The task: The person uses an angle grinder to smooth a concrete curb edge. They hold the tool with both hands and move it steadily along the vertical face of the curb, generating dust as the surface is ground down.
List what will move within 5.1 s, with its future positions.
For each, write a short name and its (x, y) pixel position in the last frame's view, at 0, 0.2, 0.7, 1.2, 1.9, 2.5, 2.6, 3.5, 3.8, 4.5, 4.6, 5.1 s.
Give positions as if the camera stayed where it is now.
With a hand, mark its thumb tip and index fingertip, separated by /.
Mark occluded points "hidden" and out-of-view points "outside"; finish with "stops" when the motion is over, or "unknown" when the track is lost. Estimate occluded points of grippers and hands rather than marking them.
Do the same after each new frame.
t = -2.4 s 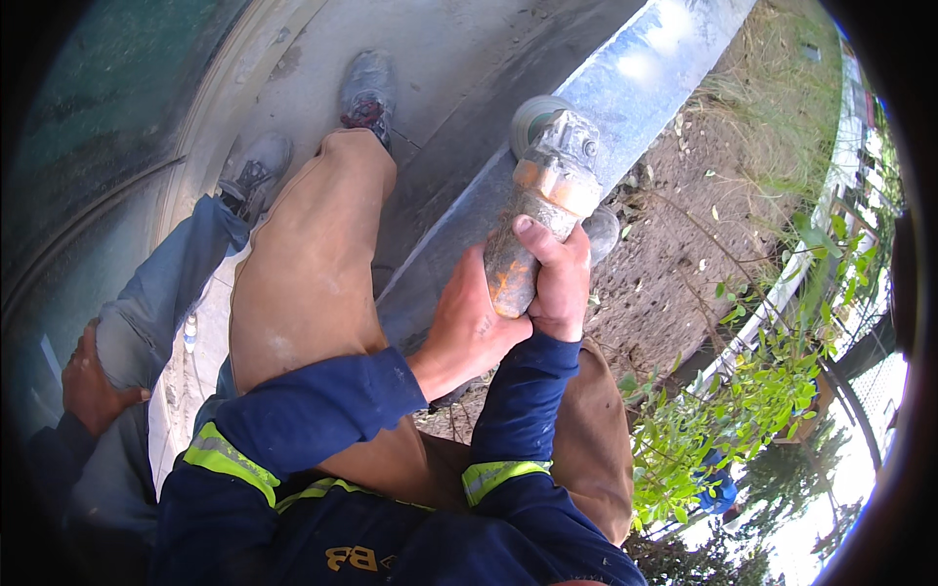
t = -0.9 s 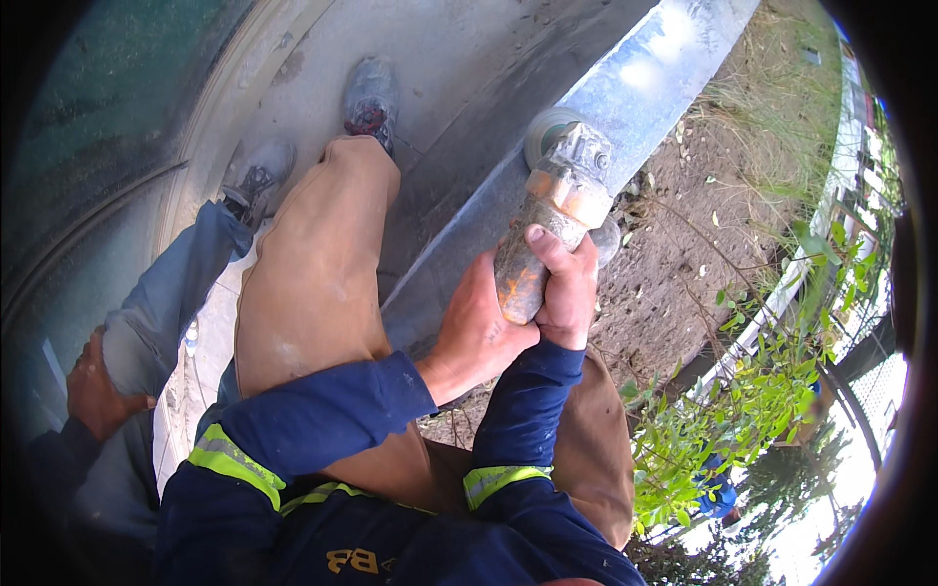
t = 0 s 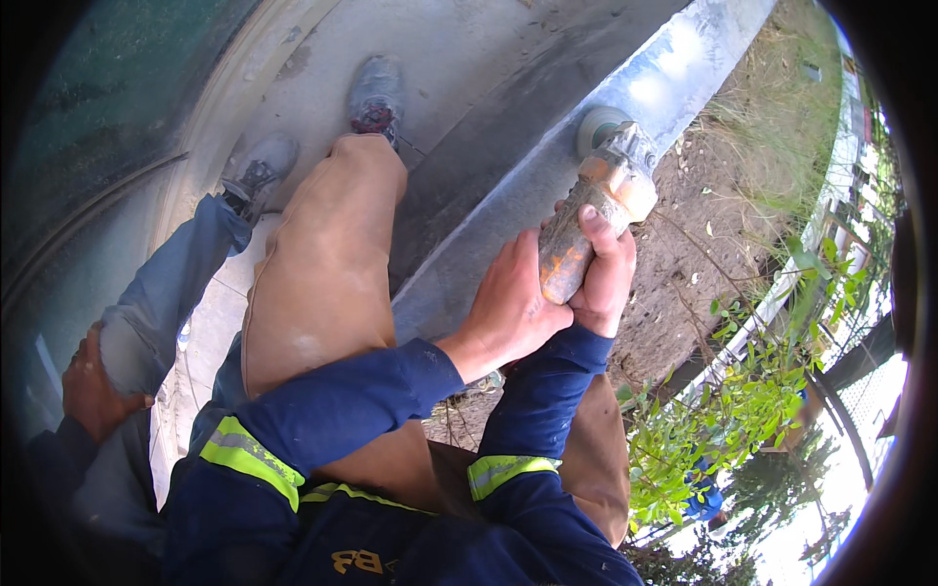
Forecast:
dusty orange angle grinder: (589, 217) (578, 244) (573, 248) (600, 263) (599, 262) (599, 246) (601, 248) (579, 265) (576, 261) (578, 246) (579, 242) (594, 219)
left hand: (559, 306)/(543, 239) (553, 327)/(533, 255) (551, 334)/(527, 264) (574, 314)/(556, 262) (560, 173)/(566, 126) (598, 280)/(557, 253) (601, 280)/(560, 252) (583, 308)/(541, 284) (580, 302)/(536, 280) (582, 284)/(543, 249) (585, 280)/(546, 245) (604, 260)/(564, 237)
right hand: (588, 210)/(584, 191) (570, 238)/(572, 212) (566, 247)/(568, 222) (608, 258)/(600, 229) (609, 251)/(608, 214) (604, 242)/(605, 216) (606, 243)/(606, 217) (575, 268)/(574, 237) (571, 263)/(571, 234) (581, 242)/(574, 218) (582, 238)/(576, 214) (599, 218)/(589, 197)

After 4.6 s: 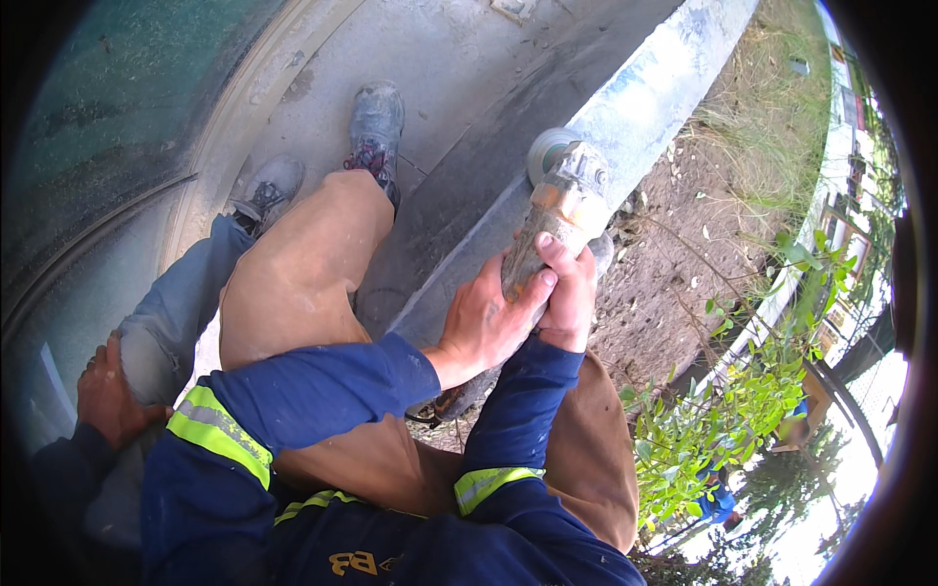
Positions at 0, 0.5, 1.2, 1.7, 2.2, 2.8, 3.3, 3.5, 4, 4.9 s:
dusty orange angle grinder: (545, 242) (557, 217) (572, 184) (567, 232) (549, 249) (562, 229) (582, 180) (591, 182) (595, 173) (578, 203)
left hand: (549, 277)/(515, 249) (565, 254)/(532, 239) (585, 221)/(551, 220) (571, 270)/(531, 250) (552, 285)/(514, 261) (571, 262)/(536, 241) (595, 224)/(537, 229) (598, 225)/(539, 237) (605, 215)/(544, 232) (588, 243)/(532, 249)
right hand: (545, 236)/(544, 216) (559, 214)/(554, 198) (580, 179)/(570, 169) (567, 230)/(569, 209) (547, 248)/(548, 225) (568, 224)/(565, 204) (587, 179)/(582, 166) (599, 177)/(588, 169) (605, 166)/(592, 160) (578, 197)/(576, 181)

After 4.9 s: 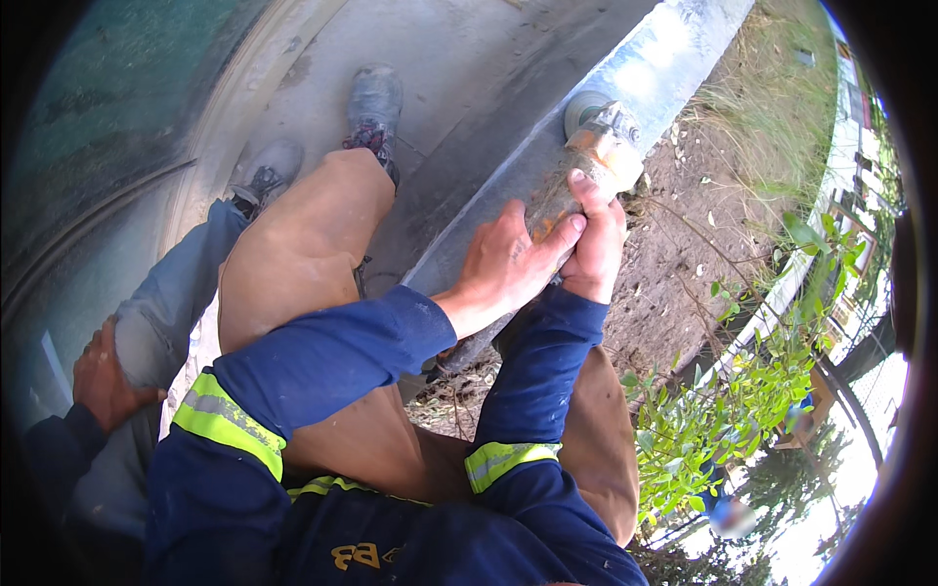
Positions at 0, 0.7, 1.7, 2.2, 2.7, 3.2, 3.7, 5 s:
dusty orange angle grinder: (572, 182) (566, 196) (542, 229) (545, 217) (562, 185) (576, 151) (605, 174) (543, 227)
left hand: (581, 221)/(526, 228) (569, 242)/(520, 243) (545, 273)/(499, 268) (548, 264)/(500, 262) (569, 230)/(518, 231) (588, 194)/(533, 203) (613, 216)/(551, 205) (542, 260)/(502, 245)
right hand: (572, 174)/(571, 159) (562, 196)/(562, 178) (539, 227)/(539, 204) (542, 216)/(543, 194) (560, 185)/(557, 164) (578, 148)/(572, 134) (617, 166)/(605, 156) (532, 224)/(541, 199)

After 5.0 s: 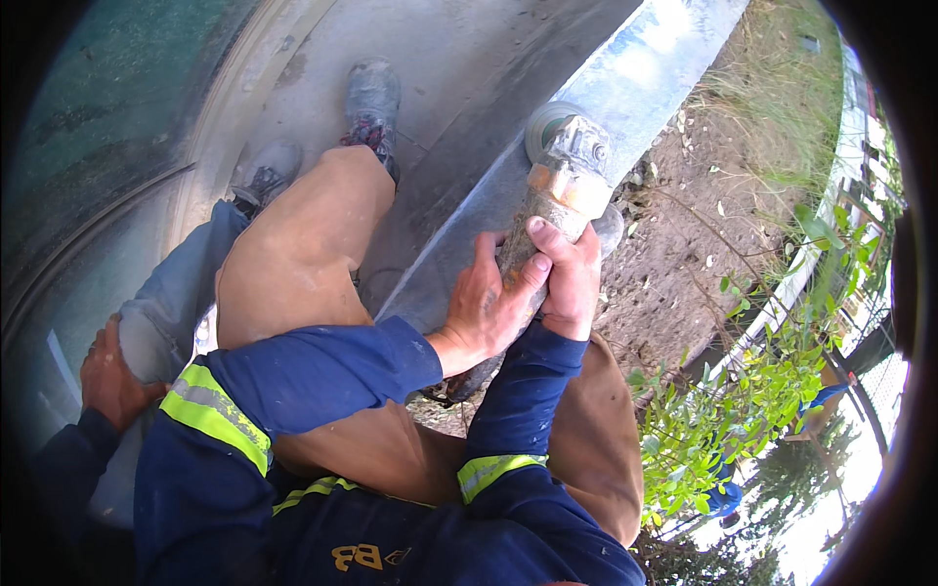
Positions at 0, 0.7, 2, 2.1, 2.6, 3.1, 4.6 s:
dusty orange angle grinder: (547, 223) (547, 220) (599, 218) (588, 212) (572, 179) (583, 162) (592, 160)
left hand: (546, 257)/(506, 242) (552, 254)/(508, 235) (617, 275)/(579, 231) (606, 268)/(573, 230) (589, 210)/(550, 199) (599, 188)/(553, 186) (607, 186)/(559, 188)
right hand: (535, 220)/(545, 194) (538, 218)/(548, 193) (609, 207)/(607, 186) (593, 204)/(597, 184) (575, 161)/(580, 150) (586, 142)/(587, 132) (592, 141)/(590, 130)

